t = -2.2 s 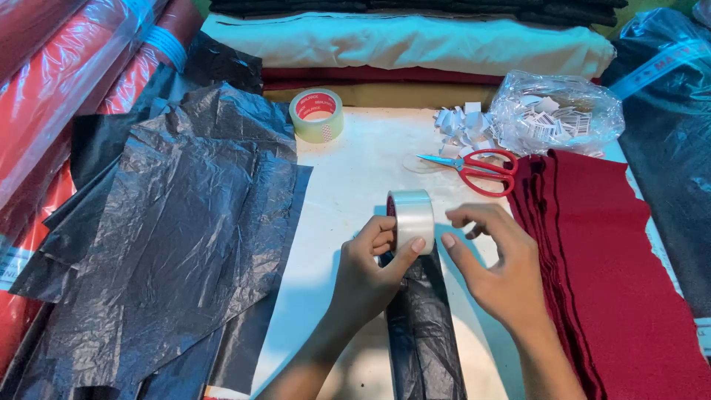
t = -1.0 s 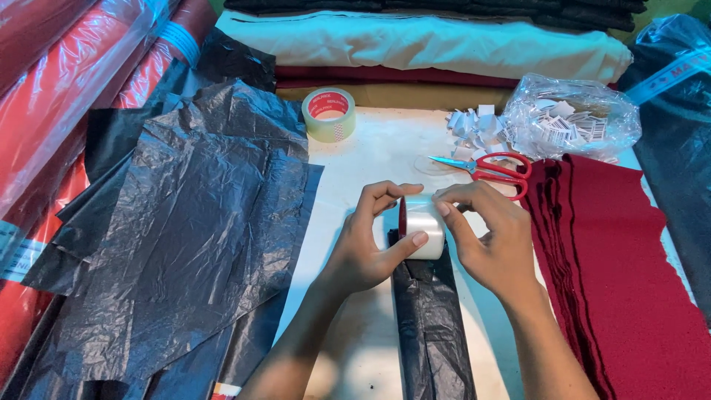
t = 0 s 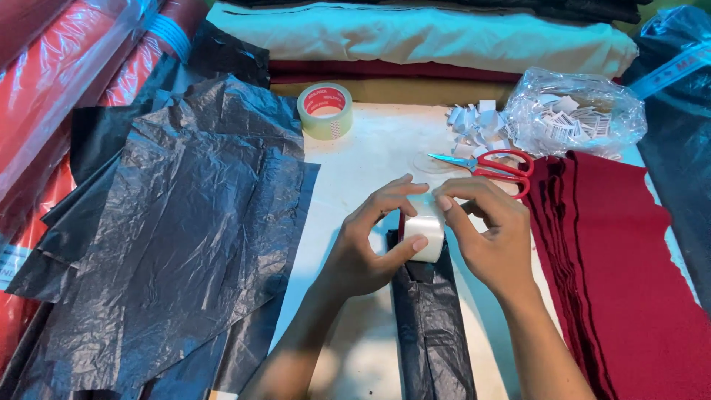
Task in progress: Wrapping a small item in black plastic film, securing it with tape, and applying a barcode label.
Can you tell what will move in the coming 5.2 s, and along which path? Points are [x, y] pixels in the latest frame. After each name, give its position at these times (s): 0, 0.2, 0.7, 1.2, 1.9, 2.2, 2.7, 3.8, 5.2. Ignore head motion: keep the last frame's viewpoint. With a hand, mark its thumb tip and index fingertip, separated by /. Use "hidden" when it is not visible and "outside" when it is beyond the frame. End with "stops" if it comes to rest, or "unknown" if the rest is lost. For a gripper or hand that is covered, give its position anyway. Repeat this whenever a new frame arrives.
clear tape roll: [422, 231] [423, 232] [425, 230] [425, 230] [425, 233] [425, 233] [424, 232] [429, 223] [424, 178]
red-handled scissors: [485, 169] [485, 169] [482, 169] [505, 184] [504, 220] [503, 220] [522, 209] [482, 216] [482, 216]
left hand: [426, 237]/[414, 216] [429, 240]/[431, 205] [428, 240]/[428, 193] [427, 241]/[429, 195] [427, 243]/[428, 198] [427, 246]/[430, 200] [425, 245]/[424, 189] [436, 265]/[394, 169] [418, 246]/[429, 246]
right hand: [444, 194]/[437, 198] [445, 197]/[441, 198] [499, 185]/[495, 154] [514, 202]/[500, 169] [509, 254]/[478, 198] [508, 255]/[477, 204] [530, 236]/[505, 192] [447, 212]/[447, 234] [443, 237]/[442, 208]

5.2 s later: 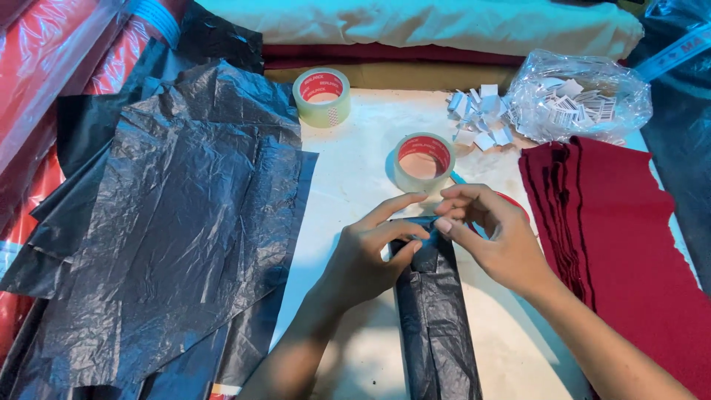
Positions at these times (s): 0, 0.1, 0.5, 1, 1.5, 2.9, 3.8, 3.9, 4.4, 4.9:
item wrapped in black plastic: [434, 311] [434, 311] [434, 313] [436, 313] [434, 312] [435, 312] [437, 314] [435, 314] [437, 315] [450, 315]
left hand: [418, 235]/[429, 234] [419, 234]/[430, 239] [419, 246]/[428, 244] [419, 258]/[420, 256] [421, 264]/[418, 267] [422, 266]/[426, 275] [420, 253]/[420, 252] [423, 257]/[429, 241] [436, 284]/[437, 225] [420, 297]/[445, 250]
right hand: [443, 225]/[442, 195] [446, 214]/[444, 188] [465, 209]/[458, 206] [446, 262]/[442, 270] [431, 269]/[431, 269] [439, 269]/[444, 267] [453, 313]/[438, 298] [460, 324]/[442, 304] [458, 333]/[466, 304] [475, 311]/[453, 287]

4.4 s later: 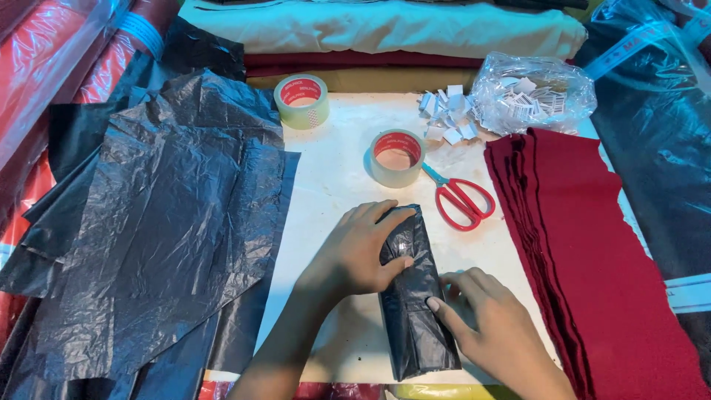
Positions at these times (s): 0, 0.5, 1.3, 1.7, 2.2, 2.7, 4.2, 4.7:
item wrapped in black plastic: [416, 291] [425, 288] [396, 250] [395, 275] [391, 284] [388, 288] stops
left hand: [412, 262]/[412, 210] [398, 273]/[419, 230] [387, 221]/[394, 216] [392, 220]/[390, 236] [388, 221]/[383, 233] [382, 219]/[372, 235] [372, 214]/[367, 227] [386, 214]/[372, 229]
right hand: [435, 306]/[442, 280] [448, 284]/[429, 264] [397, 229]/[396, 216] [404, 232]/[400, 224] [401, 241]/[415, 227] [396, 243]/[414, 236] [388, 246]/[390, 231] [394, 244]/[400, 240]

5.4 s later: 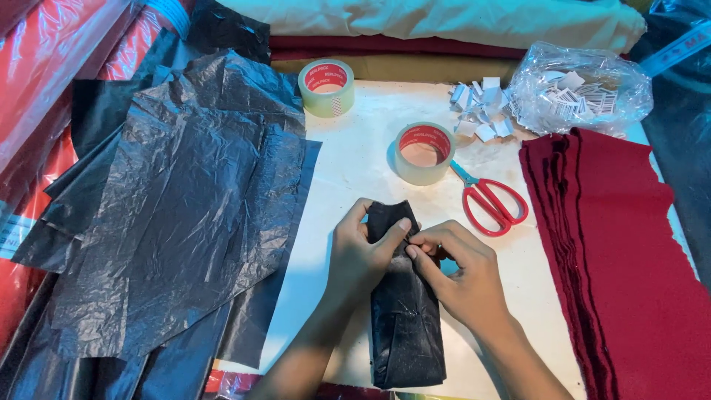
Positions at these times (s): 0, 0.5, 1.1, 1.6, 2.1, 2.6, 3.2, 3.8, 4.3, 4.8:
item wrapped in black plastic: [404, 294] [408, 291] [406, 297] [411, 296] [408, 295] [407, 294] [408, 291] [408, 298] [410, 297] [415, 304]
left hand: [410, 213]/[396, 226] [410, 213]/[399, 221] [405, 216]/[399, 223] [399, 223]/[396, 220] [397, 231]/[396, 228] [386, 231]/[397, 226] [390, 226]/[406, 221] [391, 232]/[397, 225] [403, 230]/[411, 226] [416, 235]/[417, 226]
right hand: [411, 247]/[411, 243] [433, 239]/[428, 234] [422, 244]/[413, 242] [428, 239]/[423, 234] [433, 234]/[426, 226] [431, 236]/[426, 225] [430, 237]/[422, 225] [427, 236]/[419, 225] [433, 235]/[427, 219] [442, 231]/[439, 214]

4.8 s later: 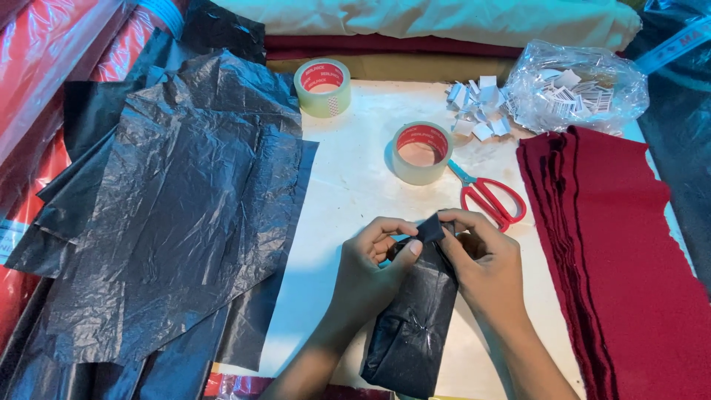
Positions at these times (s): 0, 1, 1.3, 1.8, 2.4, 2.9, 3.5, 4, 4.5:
left hand: [415, 237]/[416, 227] [420, 246]/[420, 246] [419, 250]/[415, 224] [441, 250]/[436, 246] [447, 243]/[442, 244] [422, 241]/[431, 249] [424, 251]/[427, 244] [413, 263]/[424, 241] [411, 279]/[416, 250]
right hand: [441, 232]/[438, 216] [456, 220]/[456, 213] [450, 225]/[455, 211] [438, 233]/[446, 211] [433, 218]/[442, 192] [436, 215]/[442, 190] [431, 252]/[427, 238] [436, 287]/[429, 277] [436, 295]/[430, 286]

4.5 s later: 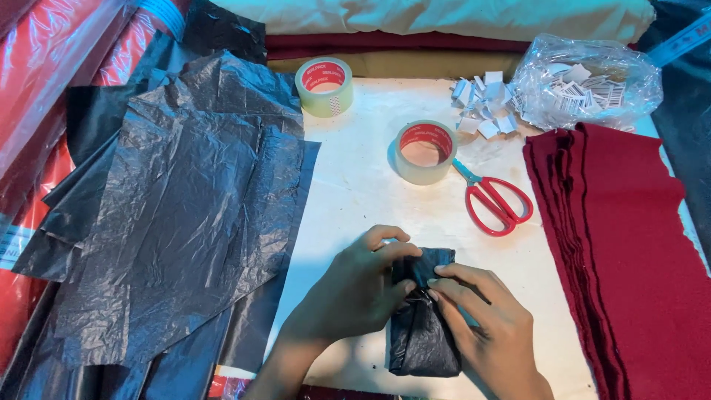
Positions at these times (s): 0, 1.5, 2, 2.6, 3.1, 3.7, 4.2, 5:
clear tape roll: [425, 152] [420, 189] [421, 205] [417, 203] [415, 202] [414, 202] [415, 193] [426, 215]
item wrapped in black plastic: [424, 313] [428, 294] [429, 297] [425, 297] [424, 297] [424, 296] [427, 295] [423, 300]
left hand: [413, 282]/[419, 252] [426, 315]/[412, 276] [421, 304]/[414, 268] [416, 231]/[406, 191] [420, 225]/[408, 174] [421, 237]/[409, 171] [429, 246]/[418, 209] [426, 247]/[436, 206]
right hand: [439, 298]/[433, 288] [437, 201]/[434, 199] [433, 226]/[447, 193] [447, 208]/[434, 196] [442, 214]/[434, 208] [438, 205]/[440, 198] [440, 183]/[438, 176] [440, 187]/[432, 184]

